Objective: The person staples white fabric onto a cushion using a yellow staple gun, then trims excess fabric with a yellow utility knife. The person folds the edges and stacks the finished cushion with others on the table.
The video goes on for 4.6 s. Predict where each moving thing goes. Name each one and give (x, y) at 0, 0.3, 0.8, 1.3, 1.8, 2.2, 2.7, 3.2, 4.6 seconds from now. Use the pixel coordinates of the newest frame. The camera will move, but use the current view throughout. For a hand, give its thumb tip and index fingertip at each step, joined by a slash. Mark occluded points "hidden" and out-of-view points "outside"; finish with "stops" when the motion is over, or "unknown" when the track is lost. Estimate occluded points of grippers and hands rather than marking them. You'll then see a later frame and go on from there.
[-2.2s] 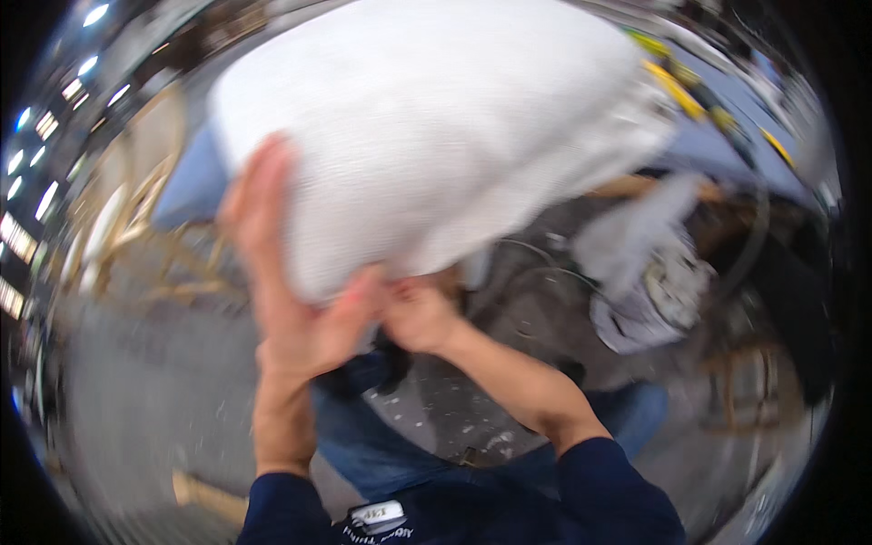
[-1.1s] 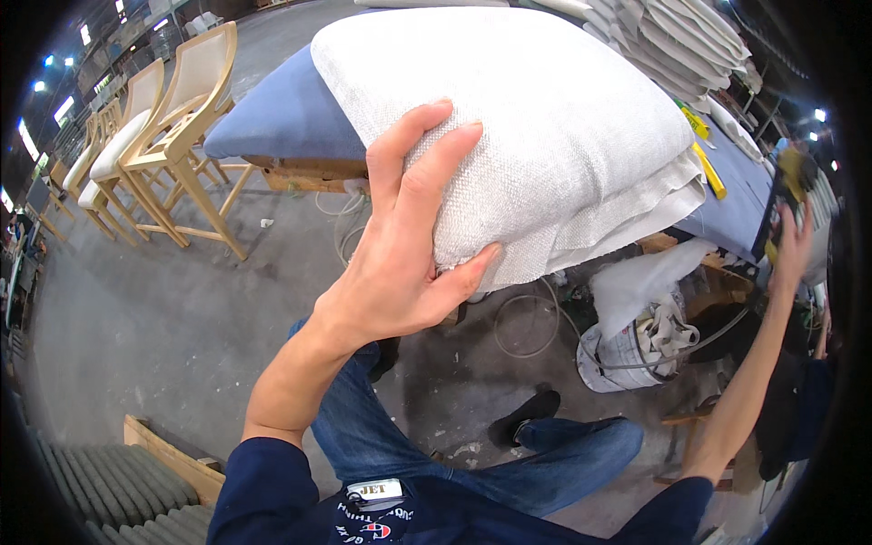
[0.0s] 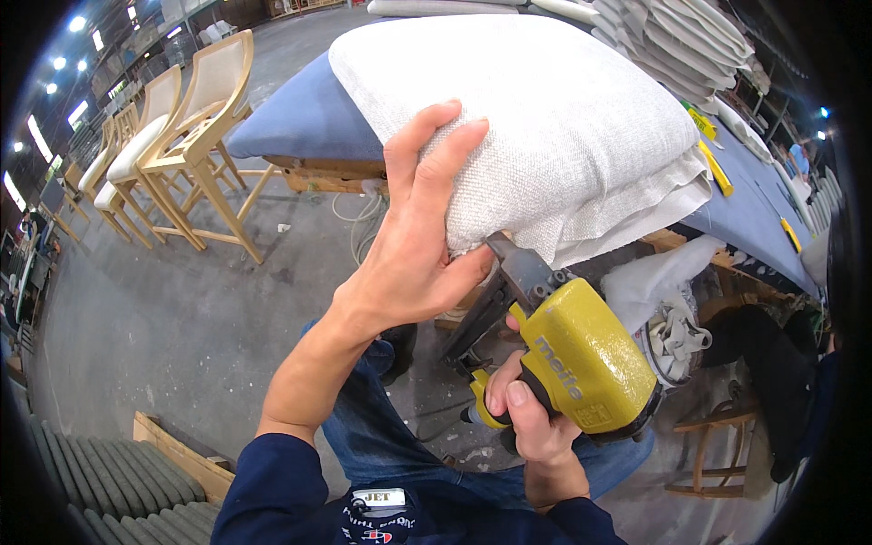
white fabric-covered cushion: (525, 129) (526, 129) (518, 134) (536, 154) (521, 131) (530, 122) (543, 140) (534, 122) (525, 138)
yellow pneumatic staple gun: (565, 347) (567, 345) (569, 355) (634, 354) (793, 256) (753, 185) (742, 189) stops
long yellow-handled screwdriver: (717, 170) (717, 170) (717, 170) (717, 170) (717, 170) (717, 170) (717, 170) (742, 172) (519, 349)
left hand: (465, 236)/(488, 126) (467, 236)/(488, 126) (469, 246)/(486, 129) (479, 219)/(476, 101) (404, 183)/(387, 73) (388, 180)/(372, 77) (357, 177)/(328, 83) (393, 186)/(381, 72) (500, 84)/(499, 55)
right hand: (502, 386)/(523, 316) (501, 383)/(519, 316) (500, 385)/(503, 345) (586, 364)/(615, 298) (778, 253)/(782, 253) (759, 207)/(758, 170) (748, 151)/(754, 138) (750, 174)/(749, 168) (499, 375)/(525, 350)

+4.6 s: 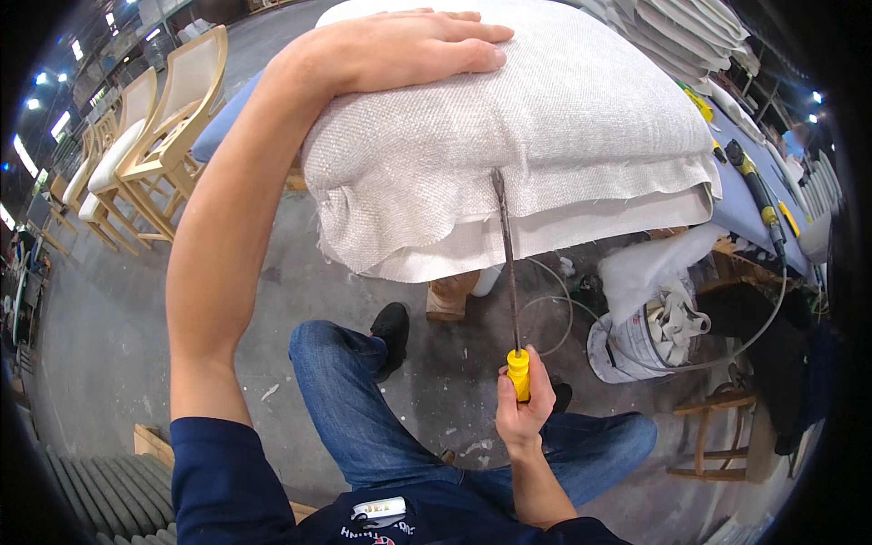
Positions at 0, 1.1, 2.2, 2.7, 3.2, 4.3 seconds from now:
long yellow-handled screwdriver: (516, 347) (532, 342) (506, 295) (508, 280) (500, 285) (473, 303)
left hand: (490, 62)/(486, 32) (524, 67)/(502, 29) (498, 68)/(494, 38) unknown
right hand: (497, 376)/(522, 348) (514, 367)/(540, 342) (490, 319)/(503, 293) (491, 296)/(504, 274) (479, 304)/(487, 282) (457, 329)/(468, 292)

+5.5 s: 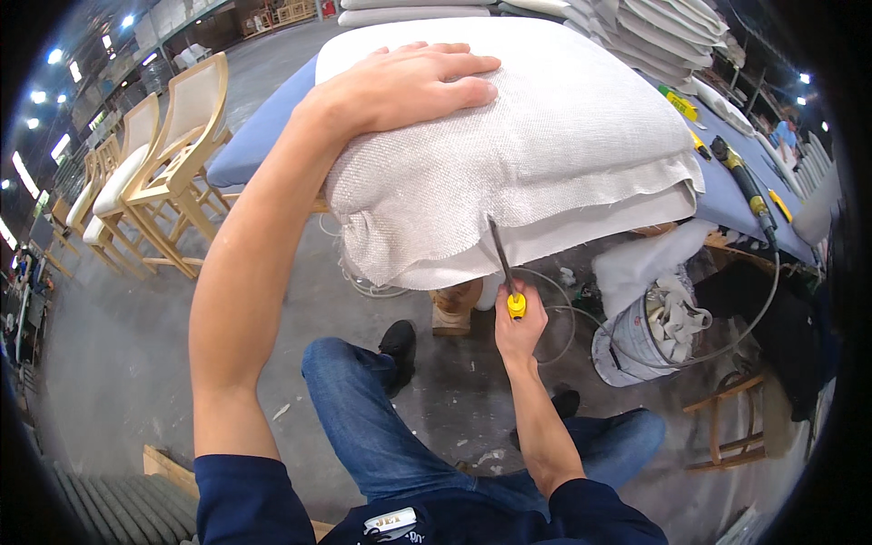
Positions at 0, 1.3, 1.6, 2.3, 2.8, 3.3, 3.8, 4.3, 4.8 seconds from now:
white fabric-covered cushion: (511, 136) (526, 160) (543, 160) (517, 132) (545, 127) (545, 128) (574, 125) (557, 113) (520, 116)
yellow pneumatic staple gun: (741, 176) (741, 176) (741, 176) (767, 160) (804, 275) (660, 264) (631, 292) (597, 256) (584, 235)
long yellow-handled screwdriver: (514, 292) (732, 287) (758, 183) (737, 186) stops
left hand: (486, 95)/(486, 62) (474, 91)/(474, 65) (470, 89)/(472, 60) (382, 59)/(400, 44) (363, 62)/(392, 60) (474, 48)/(468, 38) (411, 148)/(513, 101) (403, 190)/(447, 180) (499, 70)/(499, 52)
right hand: (505, 291)/(512, 282) (698, 301)/(724, 282) (738, 175)/(749, 160) (762, 172)/(766, 162) (751, 276)/(753, 257) (617, 284)/(613, 253) (587, 309)/(590, 255) (554, 272)/(566, 222) (540, 240)/(555, 202)

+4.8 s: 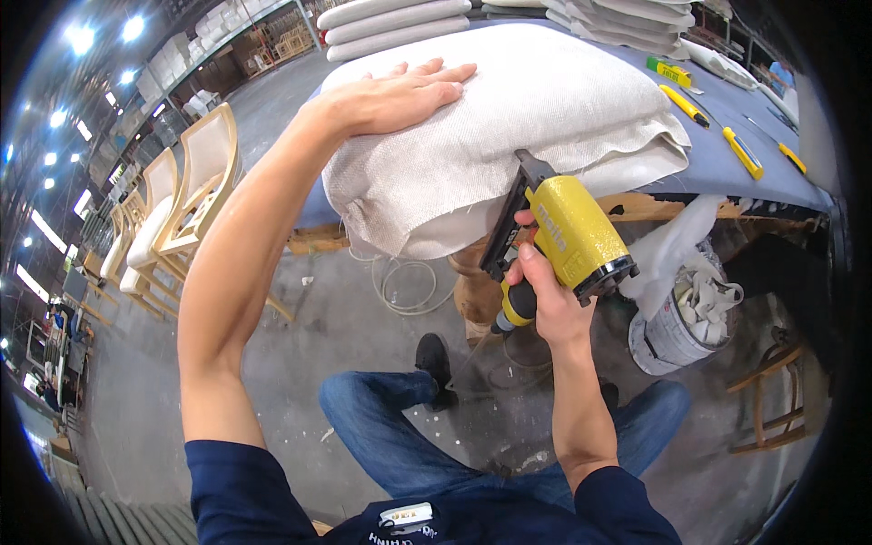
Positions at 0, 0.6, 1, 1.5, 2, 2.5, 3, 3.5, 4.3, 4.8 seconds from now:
yellow pneumatic staple gun: (561, 238) (558, 247) (535, 269) (530, 275) (521, 273) (539, 240) (538, 258) (508, 277) (523, 246) (524, 265)
left hand: (458, 89)/(462, 68) (468, 148)/(499, 104) (456, 171)/(517, 122) (441, 183)/(514, 119) (445, 176)/(509, 114) (409, 74)/(423, 60) (446, 173)/(490, 130) (426, 182)/(497, 130) (384, 96)/(408, 61) (422, 163)/(441, 118)
right hand: (524, 248)/(535, 208) (513, 264)/(525, 222) (490, 281)/(498, 254) (486, 283)/(493, 254) (486, 286)/(491, 254) (502, 263)/(505, 223) (499, 279)/(502, 236) (476, 285)/(478, 251) (488, 271)/(488, 231) (484, 284)/(482, 249)

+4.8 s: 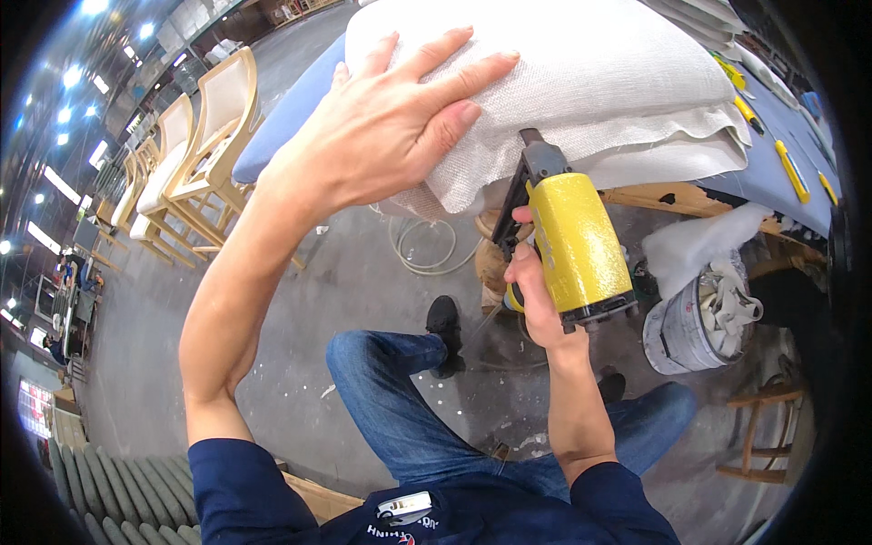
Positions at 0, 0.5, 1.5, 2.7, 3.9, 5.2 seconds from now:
white fabric-covered cushion: (545, 84) (541, 84) (535, 88) (531, 96) (519, 87) (503, 98)
yellow pneumatic staple gun: (570, 243) (575, 238) (557, 257) (528, 242) (573, 242) (501, 270)
left hand: (469, 107)/(494, 61) (462, 127)/(506, 69) (459, 142)/(518, 87) (447, 138)/(514, 69) (435, 147)/(481, 100) (438, 155)/(472, 70)
right hand: (521, 258)/(525, 217) (519, 253)/(523, 221) (500, 268)/(506, 238) (490, 266)/(491, 227) (517, 250)/(519, 216) (466, 279)/(467, 239)

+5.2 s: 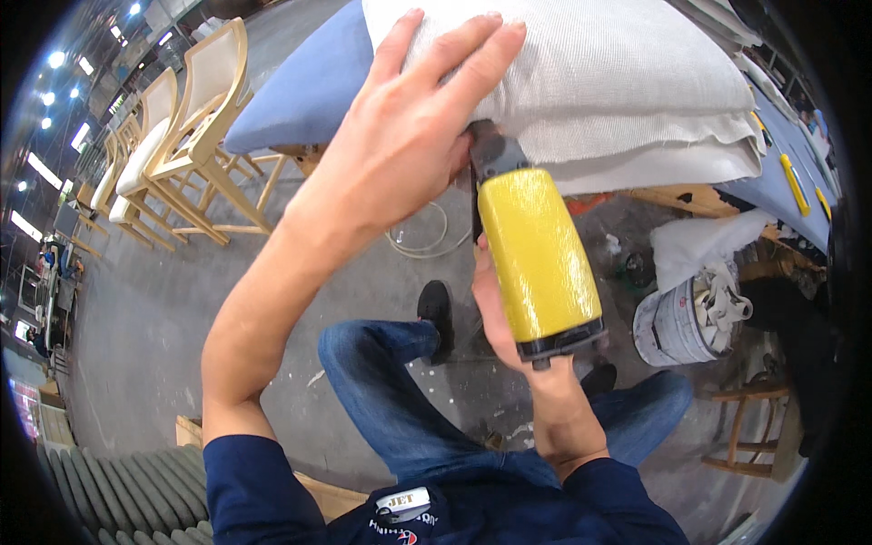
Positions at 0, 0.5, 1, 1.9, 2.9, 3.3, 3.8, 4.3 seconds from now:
white fabric-covered cushion: (561, 75) (563, 58) (546, 70) (545, 70) (574, 80) (587, 75) (547, 57) (550, 64)
yellow pneumatic staple gun: (534, 256) (569, 216) (570, 252) (538, 245) (565, 269) (614, 303) (825, 202) (796, 145)
left hand: (477, 126)/(537, 39) (457, 49)/outside (470, 118)/(510, 39) (449, 124)/(485, 17) (443, 120)/(469, 3) (437, 94)/(474, 9) (316, 43)/outside (353, 6)/outside
right hand: (495, 264)/(499, 221) (518, 236)/(526, 188) (509, 265)/(518, 215) (469, 268)/(485, 215) (504, 283)/(522, 230) (577, 312)/(600, 271) (803, 188)/(816, 178) (784, 147)/(802, 133)

